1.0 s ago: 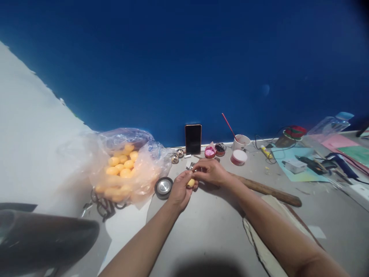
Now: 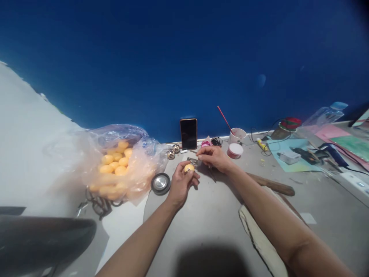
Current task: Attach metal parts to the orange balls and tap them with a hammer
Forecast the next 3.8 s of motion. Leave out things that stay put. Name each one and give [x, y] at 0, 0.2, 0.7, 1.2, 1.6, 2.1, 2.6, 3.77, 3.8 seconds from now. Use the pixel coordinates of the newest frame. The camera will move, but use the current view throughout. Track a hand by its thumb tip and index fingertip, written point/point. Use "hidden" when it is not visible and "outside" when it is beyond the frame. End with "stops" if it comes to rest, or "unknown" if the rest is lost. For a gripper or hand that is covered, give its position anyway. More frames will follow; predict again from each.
right hand: [197, 158]/[197, 157] [197, 159]/[198, 157] [195, 163]/[196, 160] [195, 166]/[195, 164] [196, 165]/[195, 163] [194, 168]/[195, 167] [194, 170]/[195, 168] stops

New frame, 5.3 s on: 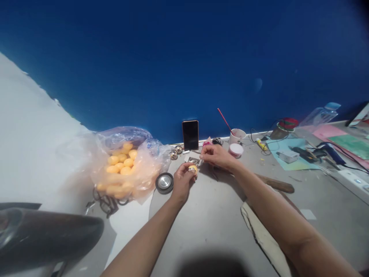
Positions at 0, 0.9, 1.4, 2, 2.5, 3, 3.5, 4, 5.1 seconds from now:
claw hammer with wooden handle: [257, 178] [252, 176] [228, 168] [225, 159] [224, 160] [225, 158] [227, 155] [224, 160] [228, 158]
left hand: [196, 169]/[194, 165] [194, 171]/[194, 162] [200, 175]/[196, 164] [201, 175]/[199, 165] [203, 176]/[199, 167] stops
right hand: [196, 157]/[203, 158] [217, 169]/[219, 165] [215, 168]/[214, 164] [209, 164]/[207, 159] [208, 166]/[205, 160] [209, 163]/[209, 158] [210, 162]/[208, 156] [210, 163]/[209, 160] [210, 164]/[204, 159]

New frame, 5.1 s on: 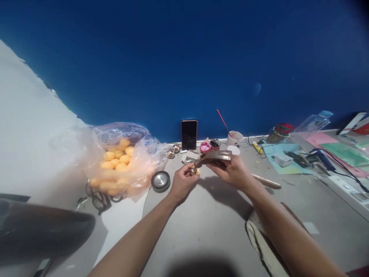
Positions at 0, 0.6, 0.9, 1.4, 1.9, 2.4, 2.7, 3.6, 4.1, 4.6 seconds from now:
claw hammer with wooden handle: [226, 158] [224, 161] [222, 162] [225, 160] [225, 160] [224, 161] [223, 161] [218, 162] stops
right hand: [208, 165]/[202, 160] [207, 166]/[204, 160] [207, 166]/[203, 160] [207, 165]/[203, 160] [208, 167]/[204, 161] [207, 167]/[202, 161] [206, 168]/[202, 163] [201, 168]/[199, 162] stops

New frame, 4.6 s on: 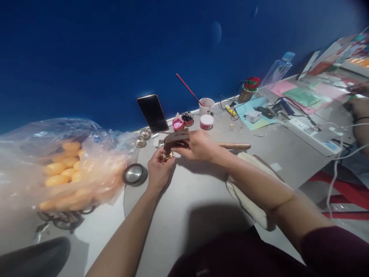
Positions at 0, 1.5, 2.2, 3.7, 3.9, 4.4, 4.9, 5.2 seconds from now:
claw hammer with wooden handle: [189, 140] [193, 135] [195, 135] [192, 138] [211, 138] [217, 136] [215, 139] [215, 139]
left hand: [175, 156]/[171, 154] [176, 156]/[167, 151] [174, 156]/[167, 148] [172, 156]/[165, 149] [170, 156]/[166, 151] [165, 151]/[166, 150] [157, 148]/[164, 149] [166, 151]/[172, 154]
right hand: [172, 149]/[170, 141] [174, 146]/[172, 139] [174, 147]/[171, 139] [174, 148]/[174, 141] [185, 144]/[183, 139] [192, 149]/[187, 144] [179, 138]/[180, 142] [167, 133]/[170, 135]

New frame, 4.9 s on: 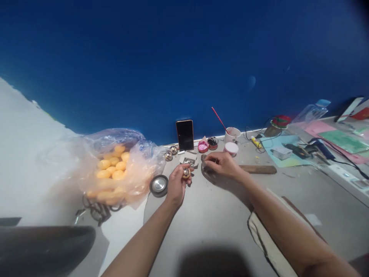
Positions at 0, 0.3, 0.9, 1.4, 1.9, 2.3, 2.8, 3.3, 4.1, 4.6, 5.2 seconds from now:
orange ball with metal studs: [186, 173] [192, 176] [194, 180] [195, 182] [195, 182] [195, 182] [195, 182] [195, 182] [194, 180] [186, 172] [184, 170]
left hand: [186, 165]/[189, 166] [193, 169]/[196, 172] [200, 178]/[198, 176] [184, 162]/[181, 156] [173, 136]/[171, 136] [174, 136]/[173, 135] [174, 133]/[171, 133] [238, 222]/[230, 224] [193, 183]/[195, 177] [193, 177]/[188, 169] [187, 167]/[189, 167]
right hand: [206, 160]/[205, 163] [197, 153]/[199, 155] [203, 143]/[204, 145] [199, 147]/[197, 148] [195, 141]/[190, 136] [194, 142]/[189, 136] [196, 139]/[192, 134] [197, 141]/[196, 145] [198, 143]/[199, 147] stops

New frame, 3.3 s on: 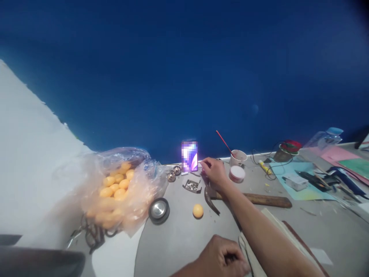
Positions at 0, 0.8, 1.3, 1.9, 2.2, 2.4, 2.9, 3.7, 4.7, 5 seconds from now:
orange ball with metal studs: [198, 211] [198, 208] [189, 198] [187, 196] [187, 199] [188, 199] [189, 199] [189, 197] [191, 201] [191, 201]
claw hammer with wooden handle: [249, 198] [249, 198] [249, 198] [249, 198] [249, 198] [249, 198] [249, 198] [244, 197] [226, 182] [228, 180]
left hand: [248, 273]/[238, 275] [197, 211]/[199, 204] [196, 204]/[192, 194] [190, 192]/[193, 191] [187, 191]/[193, 192] [186, 188]/[193, 195] [189, 191]/[193, 192] [195, 199]/[194, 190] [201, 206]/[194, 193] [202, 208]/[196, 194]
right hand: [202, 163]/[202, 166] [203, 164]/[204, 169] [203, 164]/[205, 169] [203, 164]/[204, 169] [203, 165]/[204, 169] [202, 165]/[204, 170] [202, 166]/[204, 170] [218, 202]/[218, 194] [206, 193]/[196, 191] [205, 191]/[198, 187]

